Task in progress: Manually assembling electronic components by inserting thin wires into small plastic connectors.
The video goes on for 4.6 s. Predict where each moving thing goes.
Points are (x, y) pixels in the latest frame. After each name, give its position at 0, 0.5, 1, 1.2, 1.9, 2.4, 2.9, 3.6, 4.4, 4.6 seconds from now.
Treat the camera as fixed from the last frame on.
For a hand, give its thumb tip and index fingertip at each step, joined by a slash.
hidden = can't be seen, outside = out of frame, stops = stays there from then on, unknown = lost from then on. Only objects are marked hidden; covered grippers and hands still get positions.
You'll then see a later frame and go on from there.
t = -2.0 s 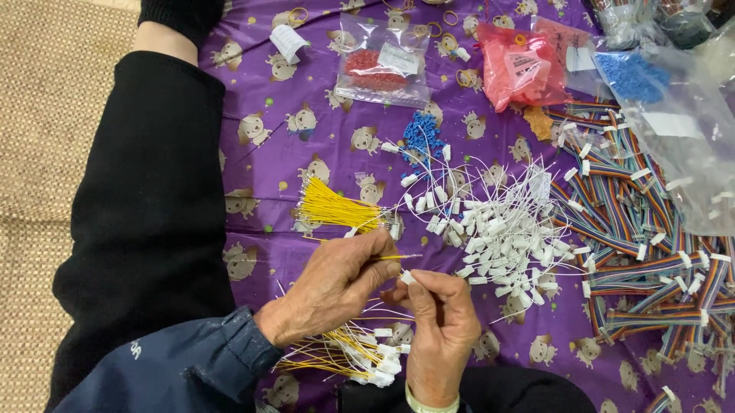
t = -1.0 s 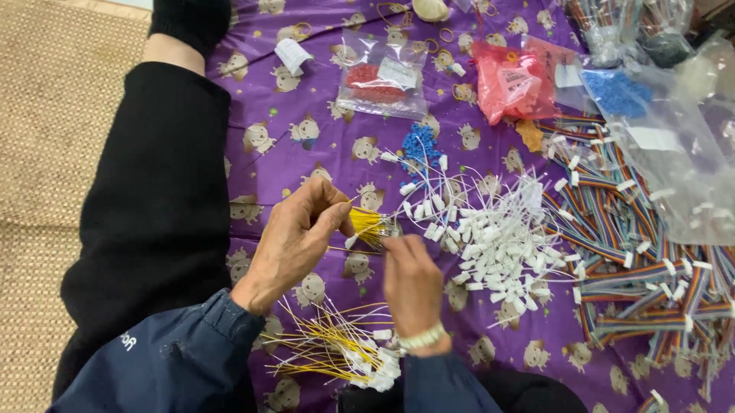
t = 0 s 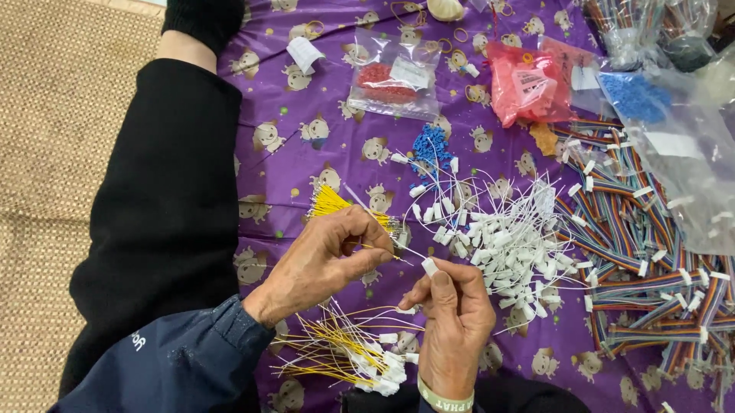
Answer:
white connector with white wire: (430, 266) (422, 271) (415, 276) (416, 277) (429, 280) (423, 280) (424, 283) (418, 295) (409, 315) (409, 315)
white connector with white wire: (403, 239) (403, 239) (403, 239) (403, 239) (403, 239) (403, 239) (403, 239) (403, 239) (408, 239) (423, 240)
thin yellow wire: (397, 258) (400, 262) (399, 269) (401, 272) (399, 270) (406, 274) (409, 278) (407, 291) hidden hidden
left hand: (386, 259)/(382, 259) (387, 262)/(382, 264) (387, 270)/(383, 270) (388, 271)/(385, 271) (381, 266)/(383, 266) (387, 274)/(386, 272) (390, 279)/(390, 276) (395, 290)/(397, 290) (360, 243)/(361, 240) (362, 242)/(365, 240)
right hand: (436, 277)/(434, 266) (432, 280)/(426, 269) (420, 283)/(417, 272) (422, 284)/(418, 273) (441, 285)/(433, 280) (434, 283)/(425, 278) (438, 286)/(429, 281) (430, 295)/(422, 293) (406, 243)/(413, 245) (423, 236)/(426, 241)

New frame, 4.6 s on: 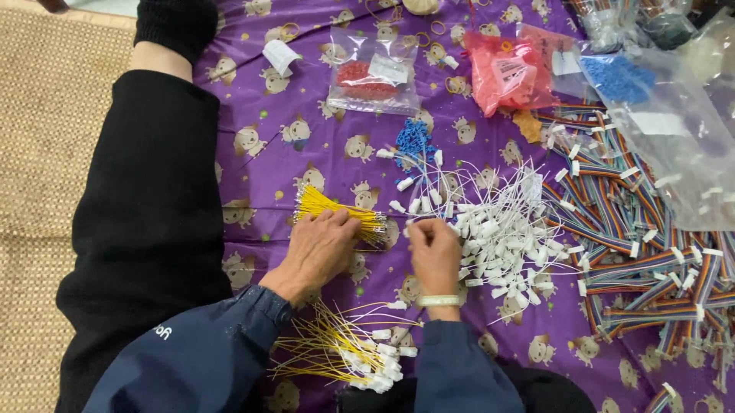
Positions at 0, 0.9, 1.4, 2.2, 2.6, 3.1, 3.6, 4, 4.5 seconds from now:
white connector with white wire: (408, 232) (422, 285) (411, 292) (402, 307) (403, 311) (405, 297) stops
thin yellow wire: hidden (391, 276) (389, 276) (388, 291) (391, 300) (390, 287) stops
left hand: (349, 238)/(351, 236) (379, 275)/(377, 276) (378, 277)/(372, 278) (373, 285)/(376, 284) (384, 291)/(381, 289) (376, 281)/(376, 280) (375, 279)/(378, 277) (374, 282)/(377, 280) (373, 286)/(378, 286)
right hand: (409, 229)/(412, 233) (431, 289)/(425, 276) (421, 294)/(414, 286) (412, 294)/(401, 296) (411, 300)/(404, 298) (397, 305)/(402, 290) stops

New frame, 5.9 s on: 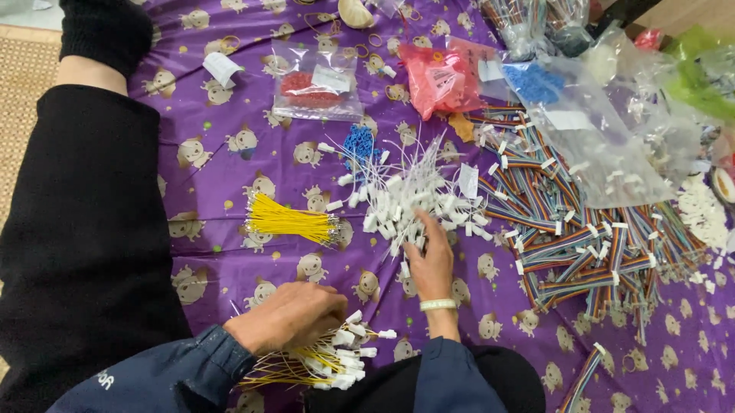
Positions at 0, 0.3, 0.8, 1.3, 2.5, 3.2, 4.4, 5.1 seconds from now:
white connector with white wire: hidden (426, 267) (438, 248) (392, 266) (356, 279) (351, 295) hidden hidden
white connector with white wire: hidden hidden hidden hidden (409, 272) (409, 272) (407, 260) (354, 276)
thin yellow wire: hidden hidden hidden (328, 244) (330, 268) (336, 288) hidden hidden
thin yellow wire: hidden hidden hidden hidden hidden hidden (324, 255) (332, 268)
left hand: (332, 324)/(330, 323) (296, 245)/(302, 248) (299, 233)/(297, 232) (309, 249)/(312, 247) (325, 267)/(320, 269) (332, 292)/(328, 292) (324, 259)/(325, 256) (323, 270)/(320, 267)
right hand: (406, 246)/(417, 209) (426, 260)/(430, 264) (430, 254)/(436, 242) (388, 276)/(394, 263) (346, 289)/(354, 276) (338, 301)/(345, 292) (401, 267)/(414, 250) (346, 288)/(357, 274)

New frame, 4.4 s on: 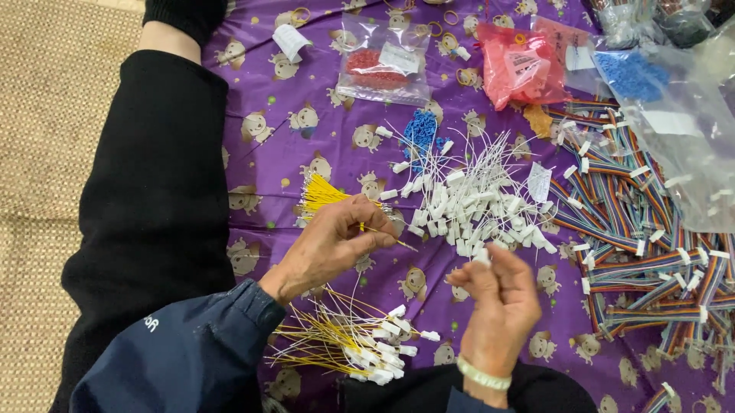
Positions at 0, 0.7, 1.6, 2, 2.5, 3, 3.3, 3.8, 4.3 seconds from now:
white connector with white wire: (482, 257) (423, 267) (408, 273) (398, 290) hidden hidden hidden hidden hidden
white connector with white wire: (416, 231) (416, 231) (416, 231) (416, 231) (416, 231) (429, 225) (433, 236) (408, 251) (405, 252)
thin yellow wire: (390, 239) (400, 254) (392, 263) (379, 282) hidden hidden hidden hidden hidden
thin yellow wire: hidden hidden hidden hidden hidden hidden (381, 225) (390, 240) (391, 243)
left hand: (390, 243)/(393, 240) (390, 255)/(387, 252) (384, 266)/(385, 264) (372, 279)/(377, 280) (358, 222)/(361, 223) (368, 220)/(369, 221) (379, 229)/(380, 230) (377, 238)/(376, 238) (379, 242)/(380, 238)
right hand: (472, 263)/(489, 246) (411, 277)/(425, 264) (399, 282)/(405, 272) (390, 298)/(393, 292) (426, 243)/(430, 234) (425, 227)/(428, 224) (430, 247)/(438, 236) (408, 267)/(417, 251) (403, 268)/(413, 255)

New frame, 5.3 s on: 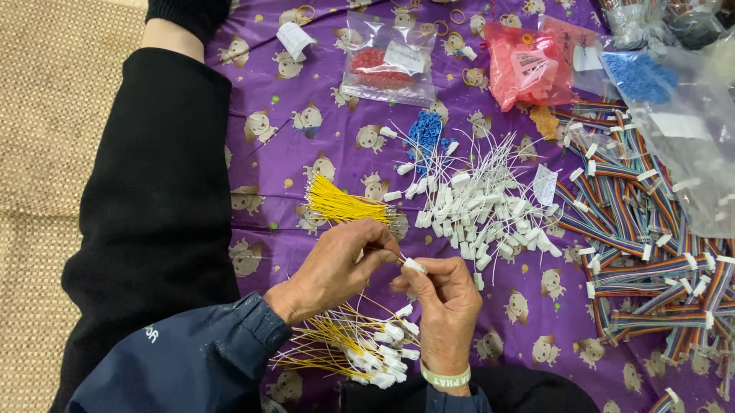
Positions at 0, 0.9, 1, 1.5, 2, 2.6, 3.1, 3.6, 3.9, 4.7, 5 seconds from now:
white connector with white wire: (478, 281) (478, 281) (478, 283) (519, 268) (488, 264) (425, 259) (428, 268) (423, 273) (418, 277) (426, 283) (420, 310)
thin yellow wire: hidden hidden hidden (389, 227) (395, 235) (388, 253) (393, 254) (390, 256) (389, 258) (394, 267) (388, 277)
thin yellow wire: hidden hidden hidden hidden hidden (376, 226) (382, 231) (384, 235) (389, 240) (392, 252) (379, 221)
left hand: (388, 258)/(388, 256) (350, 230)/(357, 227) (348, 233)/(352, 231) (374, 231)/(380, 225) (383, 241)/(385, 240) (384, 263)/(389, 260) (393, 261)/(394, 259) (390, 262)/(391, 262) (390, 266)/(393, 265) (396, 282)/(400, 262) (373, 233)/(380, 243)
right hand: (407, 273)/(417, 268) (437, 314)/(441, 312) (472, 296)/(484, 293) (512, 275)/(526, 272) (486, 270)/(490, 267) (429, 271)/(430, 260) (422, 283)/(431, 265) (413, 286)/(426, 271) (408, 288)/(419, 273) (420, 290)/(425, 281) (416, 314)/(418, 309)

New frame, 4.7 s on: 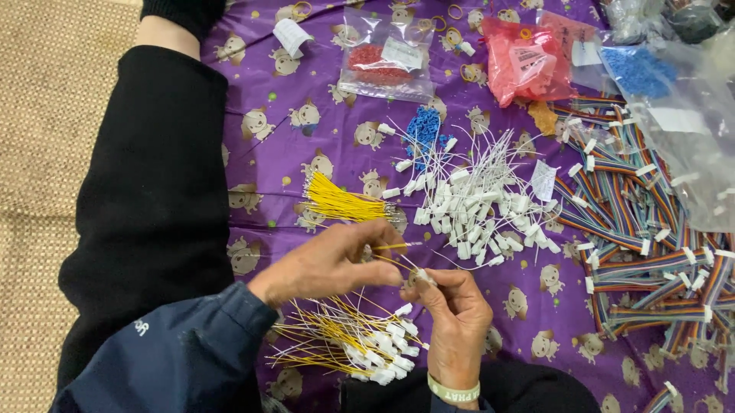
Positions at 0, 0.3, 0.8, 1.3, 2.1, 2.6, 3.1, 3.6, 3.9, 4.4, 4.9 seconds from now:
white connector with white wire: (425, 278) (418, 303) hidden hidden hidden hidden hidden hidden hidden hidden hidden
white connector with white wire: (495, 260) (495, 260) (498, 267) (473, 276) (421, 289) (415, 295) hidden hidden hidden hidden hidden
white connector with white wire: hidden hidden hidden hidden hidden hidden hidden (489, 252) (456, 269) (422, 274) (415, 277)
thin yellow wire: (390, 247) (377, 215) (372, 212) (380, 243) (391, 262) (396, 279) hidden hidden hidden hidden hidden
thin yellow wire: hidden hidden hidden (370, 225) (388, 246) (399, 268) (389, 231) (387, 242) (398, 259) (401, 263) (401, 269)
left hand: (395, 276)/(398, 256) (371, 228)/(378, 238) (366, 221)/(370, 228) (386, 255)/(385, 248) (395, 271)/(388, 265) (396, 286)/(396, 279) (388, 240)/(404, 231) (384, 251)/(377, 254) (391, 263)/(390, 264) (389, 264)/(389, 264) (387, 268)/(390, 267)
right hand: (419, 284)/(424, 276) (415, 308)/(417, 304) (496, 284)/(502, 262) (466, 285)/(477, 268) (408, 297)/(417, 290) (400, 301)/(408, 293) (455, 289)/(457, 285) (488, 254)/(493, 249) (461, 275)/(461, 267) (431, 280)/(425, 272) (424, 282)/(421, 273)

